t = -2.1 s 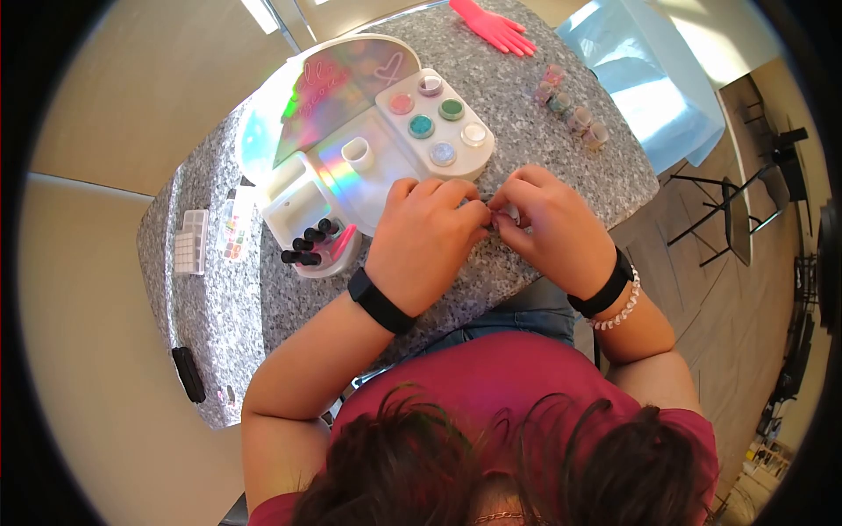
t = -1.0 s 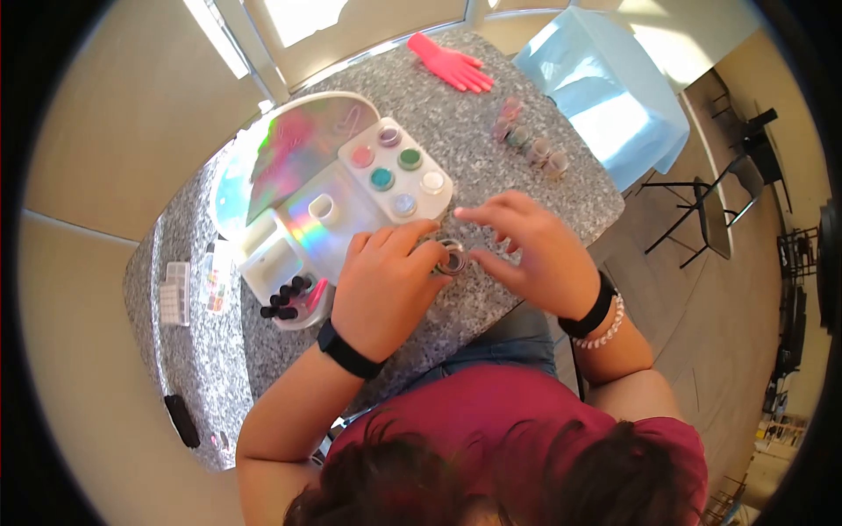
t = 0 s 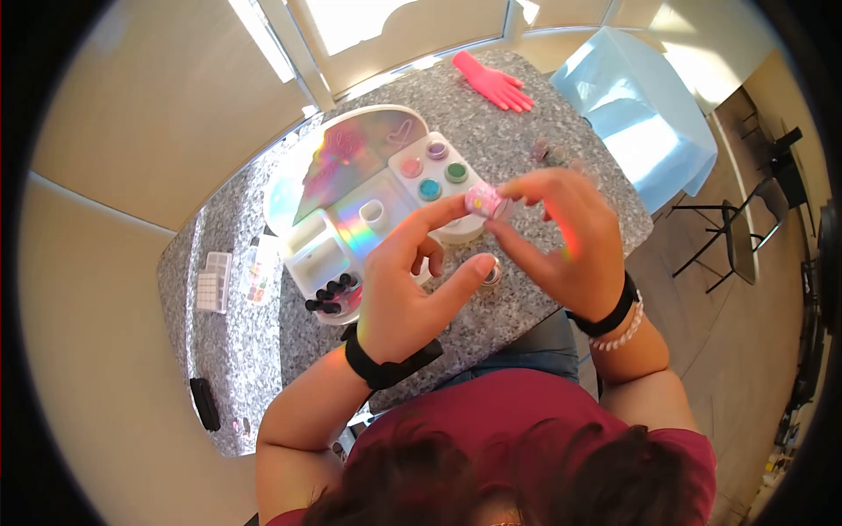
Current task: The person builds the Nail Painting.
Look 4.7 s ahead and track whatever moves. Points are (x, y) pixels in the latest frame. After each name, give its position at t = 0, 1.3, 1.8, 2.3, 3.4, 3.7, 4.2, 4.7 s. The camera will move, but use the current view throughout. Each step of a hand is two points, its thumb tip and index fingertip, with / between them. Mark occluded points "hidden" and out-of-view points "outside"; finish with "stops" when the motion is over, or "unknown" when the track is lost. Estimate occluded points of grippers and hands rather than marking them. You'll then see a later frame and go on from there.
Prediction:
pink floral nail foil roll: (484, 201) (486, 257) (477, 253) (479, 247) (487, 272) (489, 271) hidden hidden
left hand: (477, 264)/(466, 207) (469, 268)/(483, 227) (471, 270)/(476, 233) (470, 258)/(472, 229) (470, 295)/(471, 280) (467, 294)/(467, 281) (468, 293)/(472, 274) (479, 289)/(487, 258)
right hand: (496, 225)/(512, 194) (505, 240)/(500, 233) (491, 248)/(450, 211) (490, 245)/(464, 221) (494, 283)/(494, 272) (501, 285)/(502, 274) (499, 289)/(497, 273) (499, 305)/(500, 272)

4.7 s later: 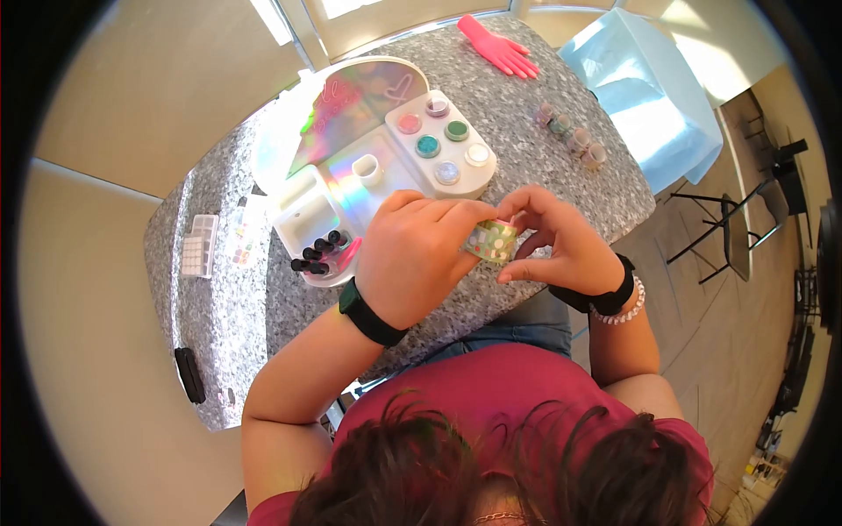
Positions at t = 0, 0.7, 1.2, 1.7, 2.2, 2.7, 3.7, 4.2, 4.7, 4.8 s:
green patterned nail foil roll: (491, 241) (478, 209) (279, 224) (303, 218) (307, 222) stops
lilac dotted nail foil roll: (593, 155) (593, 155) (595, 157) (597, 159) (598, 161) (508, 197) (492, 205) (492, 215) (486, 214) (481, 207)
white patterned nail foil roll: (578, 139) (578, 139) (578, 139) (578, 139) (578, 139) (578, 139) (578, 139) (582, 136) (529, 222) (508, 223)
left hand: (478, 252)/(488, 218) (467, 233)/(457, 184) (283, 236)/(270, 203) (298, 240)/(297, 209) (385, 255)/(395, 240) (503, 223)/(491, 197) (493, 229)/(479, 202) (490, 224)/(482, 208) (477, 209)/(476, 204) (478, 210)/(479, 203)
right hand: (499, 270)/(501, 234) (499, 251)/(487, 185) (554, 200)/(552, 144) (592, 169)/(595, 135) (591, 168)/(599, 152) (522, 224)/(532, 182) (509, 231)/(522, 188) (574, 143)/(588, 116) (531, 236)/(544, 194) (512, 239)/(518, 215)

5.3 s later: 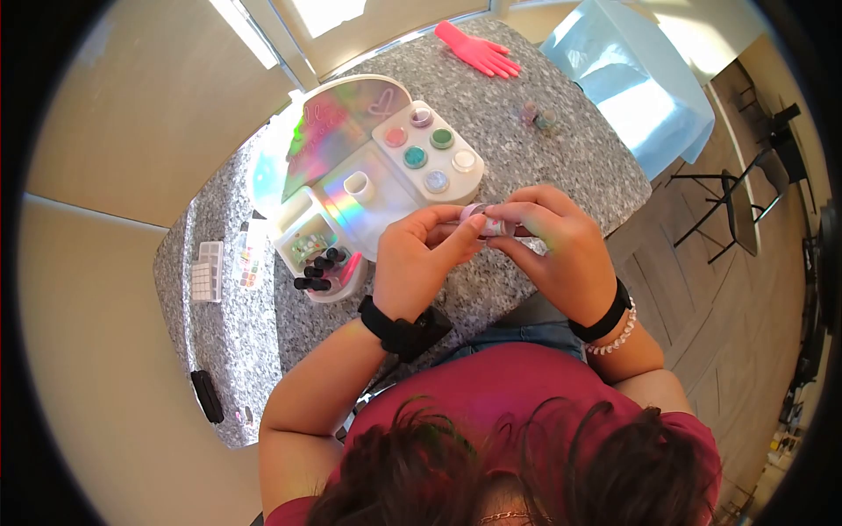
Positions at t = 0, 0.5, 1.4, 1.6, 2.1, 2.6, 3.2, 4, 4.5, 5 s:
lilac dotted nail foil roll: (474, 218) (480, 217) (476, 226) (485, 222) (475, 225) (486, 201) (477, 202) (467, 198) (466, 199) (488, 214)
teal patterned nail foil roll: (545, 124) (545, 124) (545, 124) (545, 124) (545, 124) (545, 124) (548, 122) (488, 201) (486, 206) hidden
left hand: (472, 218)/(471, 212) (479, 226)/(474, 205) (471, 234)/(451, 182) (472, 234)/(450, 182) (457, 230)/(430, 180) (492, 238)/(454, 179) (467, 220)/(431, 173) (464, 217)/(453, 184) (470, 221)/(454, 190) (469, 218)/(474, 200)
right hand: (502, 242)/(499, 213) (494, 238)/(501, 207) (483, 249)/(494, 211) (493, 233)/(504, 196) (484, 242)/(496, 206) (503, 221)/(529, 195) (546, 125)/(556, 93) (502, 218)/(501, 194) (487, 224)/(489, 186) (491, 234)/(494, 175)

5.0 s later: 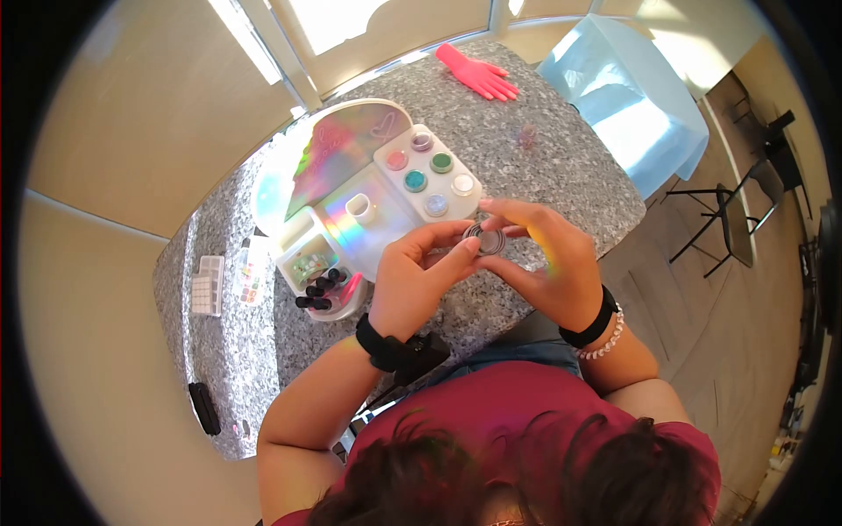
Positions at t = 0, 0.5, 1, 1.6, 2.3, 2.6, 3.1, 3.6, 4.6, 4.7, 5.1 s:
purple floral nail foil roll: (528, 138) (528, 138) (502, 187) (469, 237) (477, 240) (472, 252) (459, 240) (480, 249) (495, 290) (495, 279) (506, 228)
left hand: (467, 242)/(472, 223) (466, 249)/(466, 237) (468, 250)/(460, 211) (460, 257)/(459, 223) (457, 252)/(459, 225) (474, 270)/(472, 238) (452, 251)/(457, 228) (450, 250)/(455, 232) (490, 305)/(496, 263) (487, 303)/(495, 240) (432, 225)/(426, 177)
right hand: (488, 258)/(492, 202) (516, 205)/(521, 166) (511, 189)/(504, 152) (485, 238)/(485, 199) (491, 231)/(494, 195) (492, 244)/(472, 207) (470, 282)/(460, 208) (492, 244)/(505, 237) (517, 279)/(440, 225) (515, 276)/(455, 213) (514, 233)/(514, 220)

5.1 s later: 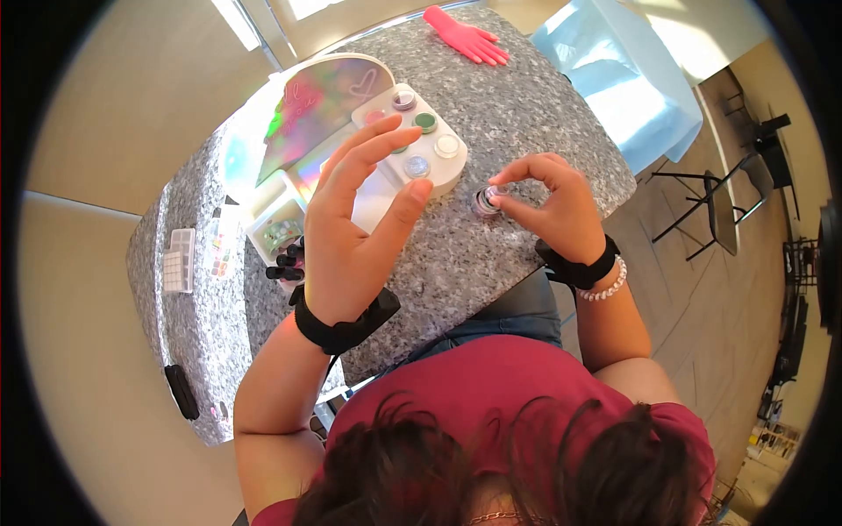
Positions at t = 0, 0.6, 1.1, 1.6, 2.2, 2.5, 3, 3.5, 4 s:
lilac dotted nail foil roll: (484, 204) (483, 205) (479, 211) (456, 205) (283, 210) (280, 226) (278, 230) (279, 232) (285, 233)
purple floral nail foil roll: (493, 193) (486, 198) (480, 207) hidden hidden hidden hidden hidden hidden
left hand: (414, 185)/(408, 132) (463, 228)/(468, 193) (480, 255)/(467, 204) (354, 242)/(341, 173) (281, 251)/(263, 221) (275, 257)/(257, 234) (273, 261)/(251, 235) (265, 257)/(250, 240) (190, 270)/(154, 256)
right hand: (501, 199)/(503, 185) (492, 206)/(492, 192) (486, 223)/(494, 203) (471, 220)/(484, 207) (294, 212)/(299, 195) (301, 223)/(298, 211) (300, 230)/(296, 219) (296, 225)/(287, 222) (303, 230)/(293, 226)

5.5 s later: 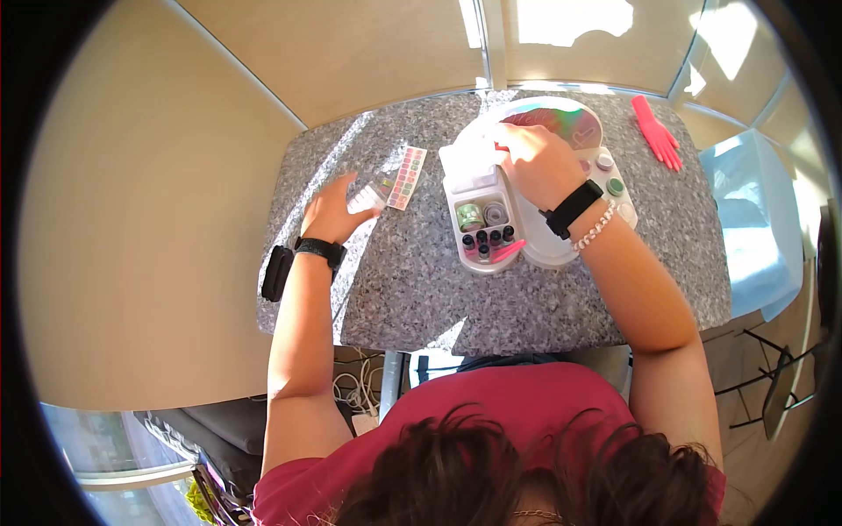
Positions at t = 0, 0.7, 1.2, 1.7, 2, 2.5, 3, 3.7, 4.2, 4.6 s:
clear plastic box of false nails: (470, 166) (467, 163) (465, 160) (466, 158) (459, 152) (457, 160) (463, 159) stops
colorful nail sticker sheet: (407, 178) (409, 178) (410, 178) (403, 172) (404, 167) (413, 184) (400, 182) (474, 165) hidden hidden
small clear plastic packet: (374, 193) (411, 179) hidden hidden hidden hidden hidden hidden hidden hidden
left hand: (375, 209)/(349, 175) (426, 211)/(387, 136) (416, 205)/(392, 166) (404, 197)/(385, 172) (406, 192)/(389, 175) (421, 209)/(397, 176) (404, 209)/(380, 175) (439, 217)/(416, 161) (409, 240)/(411, 222) (413, 245)/(420, 231)
right hand: (500, 155)/(493, 142) (449, 188)/(449, 176) (497, 157)/(491, 146) (488, 166)/(484, 160) (447, 174)/(454, 171) (469, 160)/(471, 153) (494, 162)/(472, 146) (493, 165)/(490, 155) (492, 178)/(485, 172) (492, 178)/(488, 147)

